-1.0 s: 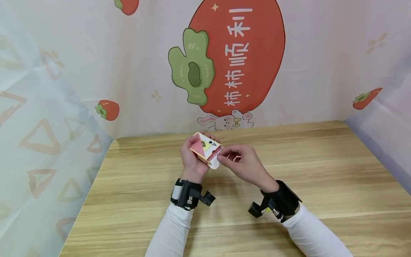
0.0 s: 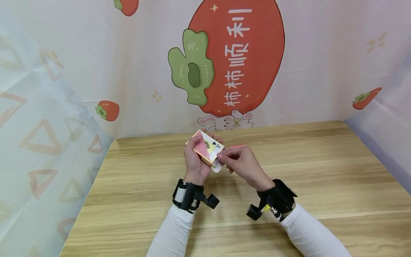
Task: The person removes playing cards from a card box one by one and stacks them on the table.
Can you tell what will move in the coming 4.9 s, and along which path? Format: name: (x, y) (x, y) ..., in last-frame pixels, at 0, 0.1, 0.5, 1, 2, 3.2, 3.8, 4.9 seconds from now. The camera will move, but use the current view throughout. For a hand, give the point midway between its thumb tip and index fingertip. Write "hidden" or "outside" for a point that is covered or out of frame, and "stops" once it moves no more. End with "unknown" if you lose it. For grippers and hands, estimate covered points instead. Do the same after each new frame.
right hand: (215, 159) (215, 158) (216, 159) (219, 158) (217, 157) (220, 154) (220, 154) (225, 152)

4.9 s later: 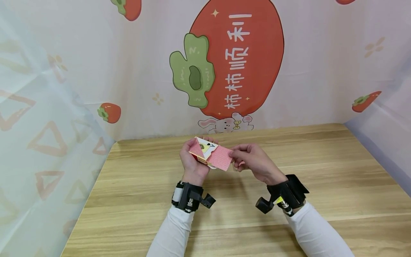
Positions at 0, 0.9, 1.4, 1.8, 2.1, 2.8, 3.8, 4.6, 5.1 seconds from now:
red and white card box: (202, 149) (195, 148) (194, 148) stops
red-backed playing card: (220, 158) (230, 151) (241, 135) (247, 131) (247, 131) (246, 133) (240, 150) (241, 155) (241, 156)
left hand: (195, 138) (188, 137) (185, 137) stops
right hand: (226, 154) (239, 151) (250, 141) (252, 142) (252, 141) (251, 140) (245, 154) (245, 159) (245, 160)

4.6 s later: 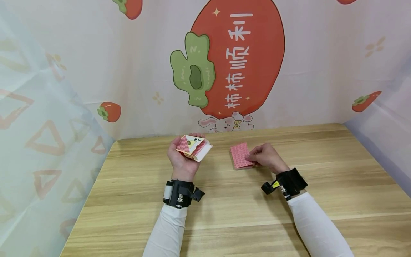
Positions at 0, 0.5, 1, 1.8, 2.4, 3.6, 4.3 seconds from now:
right hand: (245, 159) (245, 159) (245, 160) (245, 161) (245, 161) (248, 158) (232, 150)

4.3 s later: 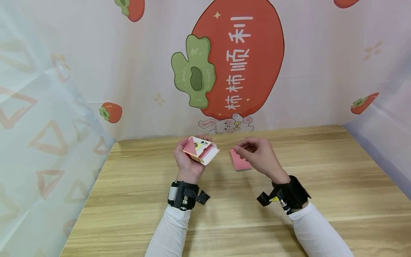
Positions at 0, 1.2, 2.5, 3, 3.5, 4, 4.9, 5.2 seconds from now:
red and white card box: (199, 148) (204, 149) (208, 147) (208, 148) (209, 148) stops
left hand: (190, 137) (196, 135) (200, 133) (200, 132) (203, 132) (203, 133) (202, 138) (202, 139)
right hand: (232, 150) (215, 162) (215, 162) (215, 161) stops

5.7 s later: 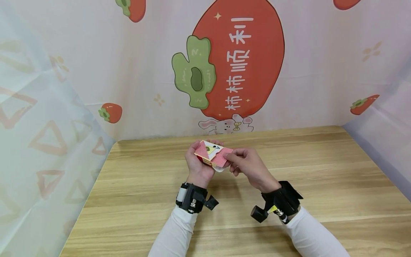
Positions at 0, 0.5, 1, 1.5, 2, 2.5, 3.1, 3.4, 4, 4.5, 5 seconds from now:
red and white card box: (209, 152) (202, 150) (198, 150) (193, 148) stops
red-backed playing card: (222, 158) (220, 157) (221, 157) (230, 150) (242, 133) (241, 133) (246, 130) (246, 131) (245, 139) (243, 151) (242, 156)
left hand: (201, 140) (196, 140) (191, 139) (182, 139) (182, 139) (182, 137) stops
right hand: (222, 158) (224, 157) (227, 159) (237, 153) (247, 140) (246, 141) (249, 138) (250, 139) (249, 145) (247, 155) (244, 159)

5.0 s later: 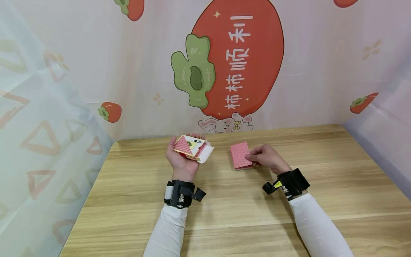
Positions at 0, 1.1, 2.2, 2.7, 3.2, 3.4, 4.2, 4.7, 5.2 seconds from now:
red and white card box: (191, 146) (192, 147) (193, 147) (194, 147) (194, 148) (195, 148) (194, 147) (194, 148) (201, 149)
left hand: (179, 136) (179, 135) (181, 136) (182, 136) (181, 136) (182, 136) (182, 136) (182, 135) (190, 137)
right hand: (244, 158) (245, 160) (245, 162) (245, 162) (245, 162) (245, 162) (245, 162) (247, 158) (230, 151)

